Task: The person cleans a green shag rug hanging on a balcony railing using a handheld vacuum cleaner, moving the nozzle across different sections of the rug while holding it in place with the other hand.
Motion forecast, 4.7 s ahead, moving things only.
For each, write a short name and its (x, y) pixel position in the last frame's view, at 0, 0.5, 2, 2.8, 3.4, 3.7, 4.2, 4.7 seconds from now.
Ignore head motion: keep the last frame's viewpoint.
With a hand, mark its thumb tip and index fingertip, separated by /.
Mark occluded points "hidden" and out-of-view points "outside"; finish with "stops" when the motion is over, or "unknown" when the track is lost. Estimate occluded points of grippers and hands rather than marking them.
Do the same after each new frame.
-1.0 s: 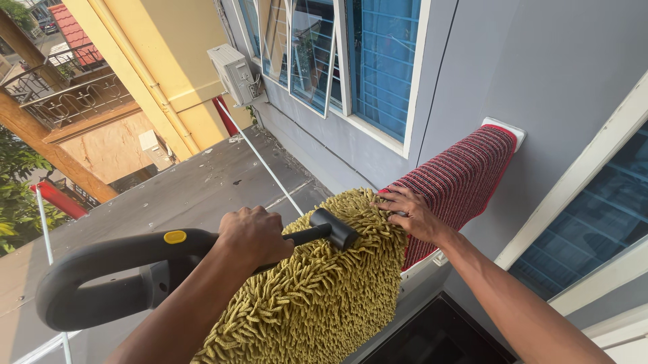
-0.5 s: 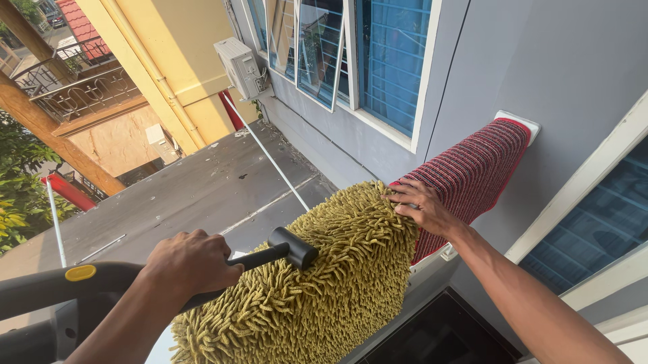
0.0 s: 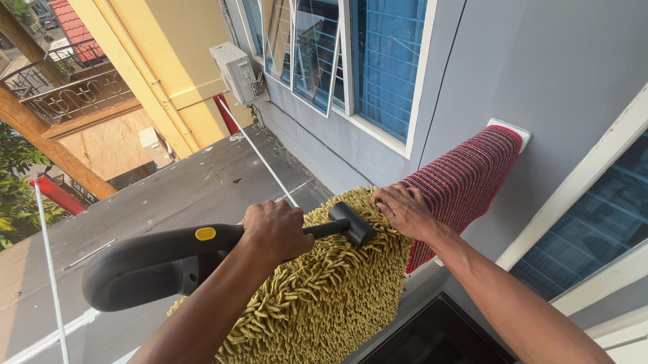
black handheld vacuum cleaner: (218, 253) (137, 301) (82, 330) (169, 286) (77, 335) (207, 260) (126, 308) (123, 310)
left hand: (313, 238)/(292, 233) (252, 274)/(236, 275) (227, 280)/(202, 286) (285, 256)/(260, 262) (233, 277)/(209, 284) (314, 237)/(288, 239) (257, 273)/(233, 262) (254, 266)/(235, 267)

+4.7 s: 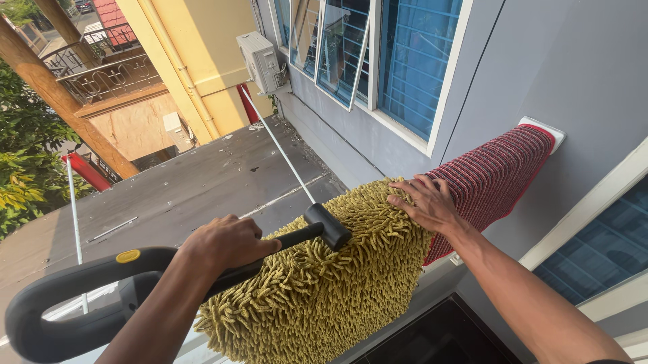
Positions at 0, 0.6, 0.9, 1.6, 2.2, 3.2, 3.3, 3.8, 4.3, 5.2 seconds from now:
black handheld vacuum cleaner: (157, 273) (122, 297) (77, 322) (123, 299) (82, 311) (45, 305) (80, 292) (96, 295) (9, 336) (25, 340)
left hand: (277, 244)/(258, 244) (253, 264)/(232, 260) (224, 279)/(200, 270) (252, 264)/(233, 259) (226, 274)/(203, 273) (205, 275)/(184, 262) (231, 259)/(211, 250) (232, 274)/(212, 265) (171, 298)/(150, 287) (184, 304)/(162, 291)
right hand: (393, 200)/(392, 186) (389, 206)/(392, 185) (393, 203)/(394, 186) (330, 232)/(321, 217) (325, 237)/(324, 218) (330, 229)/(329, 218) stops

